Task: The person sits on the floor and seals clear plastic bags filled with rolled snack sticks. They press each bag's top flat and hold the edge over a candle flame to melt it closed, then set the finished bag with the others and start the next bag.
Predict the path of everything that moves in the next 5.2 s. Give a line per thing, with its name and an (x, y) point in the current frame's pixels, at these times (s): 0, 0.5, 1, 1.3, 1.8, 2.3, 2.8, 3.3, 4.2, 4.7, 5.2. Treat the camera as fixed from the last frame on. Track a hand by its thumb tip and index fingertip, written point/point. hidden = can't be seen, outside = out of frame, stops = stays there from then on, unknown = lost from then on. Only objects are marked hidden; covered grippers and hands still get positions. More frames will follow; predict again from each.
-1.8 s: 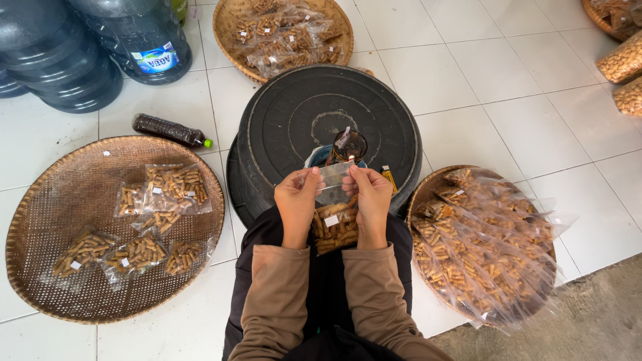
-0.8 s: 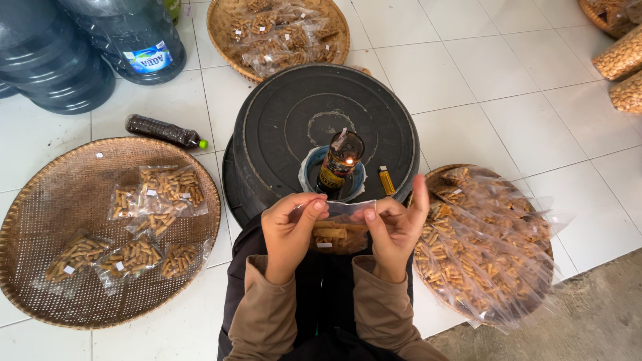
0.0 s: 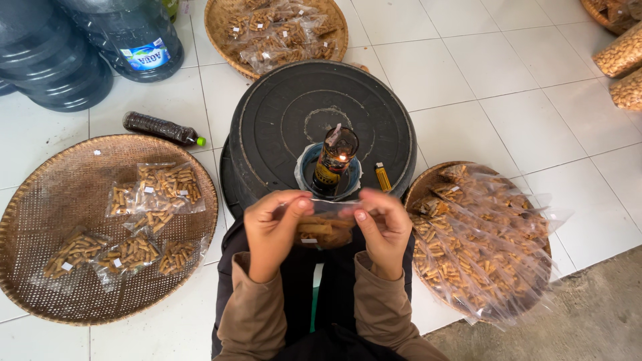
clear bag of snack sticks: (326, 225) (150, 223) (145, 247) (142, 260) stops
clear bag of snack sticks: hidden hidden hidden hidden (475, 236) (445, 247) (391, 244) (381, 263) (391, 260) (420, 276) (382, 302)
left hand: (302, 198)/(305, 194) (126, 214)/(126, 207) (146, 223)/(127, 221) (159, 217)/(131, 213) (303, 207)/(297, 195) (402, 246)/(388, 214) (369, 242)/(396, 258) (363, 246)/(378, 231) (387, 253)/(375, 236) (409, 280)/(420, 249) (370, 255)/(414, 264)
right hand: (362, 210)/(376, 187) (474, 229)/(450, 233) (470, 228)/(478, 242) (456, 211)/(476, 214) (493, 217)/(493, 218) (495, 239)/(494, 236) (465, 258)/(443, 218) (399, 270)/(387, 249) (413, 260)/(400, 229) (440, 286)/(453, 251) (404, 281)/(407, 264)

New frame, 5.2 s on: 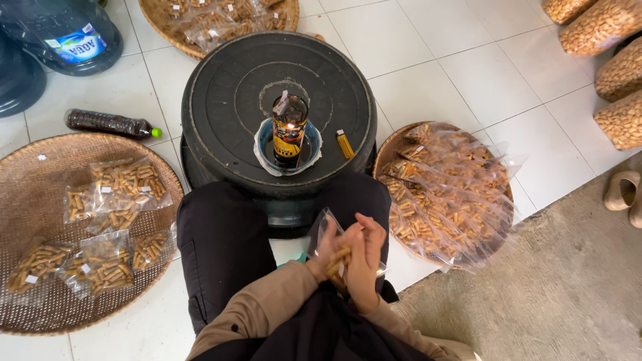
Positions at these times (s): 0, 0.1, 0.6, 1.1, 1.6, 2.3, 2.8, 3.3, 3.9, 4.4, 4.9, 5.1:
clear bag of snack sticks: (341, 258) (340, 259) (364, 245) (358, 241) (362, 239) (364, 244) (366, 248) (364, 255) (362, 263) (317, 265) (296, 219) (295, 206)
left hand: (326, 215)/(371, 219) (327, 215)/(373, 224) (349, 233)/(360, 218) (341, 214)/(339, 214) (351, 215)/(355, 200) (356, 203)/(358, 193) (372, 208)/(369, 207) (368, 216)/(365, 216) (345, 236)/(341, 237) (317, 246)/(308, 239) (290, 175)/(290, 182) (284, 157)/(288, 160)
right hand: (357, 234)/(359, 217) (351, 229)/(356, 212) (390, 224)/(385, 224) (391, 211)/(392, 212) (383, 215)/(384, 198) (384, 210)/(383, 211) (381, 209)/(379, 212) (373, 216)/(373, 217) (384, 238)/(384, 239) (323, 236)/(324, 234) (304, 167)/(304, 173) (305, 149)/(299, 156)

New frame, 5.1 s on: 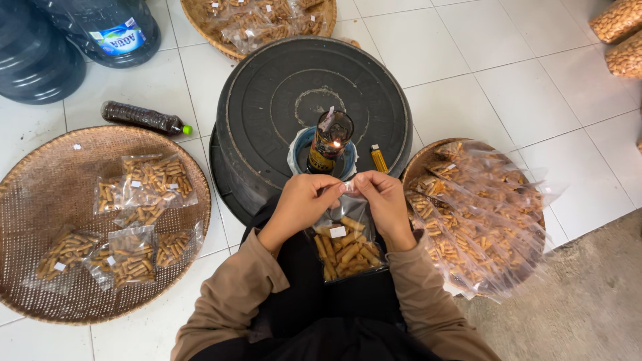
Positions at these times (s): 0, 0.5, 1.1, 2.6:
clear bag of snack sticks: (347, 239) (341, 219) (339, 207) (339, 200)
left hand: (342, 188)/(344, 191) (330, 165)/(331, 165) (323, 155)/(325, 158) (323, 149)/(324, 152)
right hand: (359, 178)/(352, 184) (346, 161)/(343, 164) (340, 150)/(338, 153) (348, 144)/(345, 149)

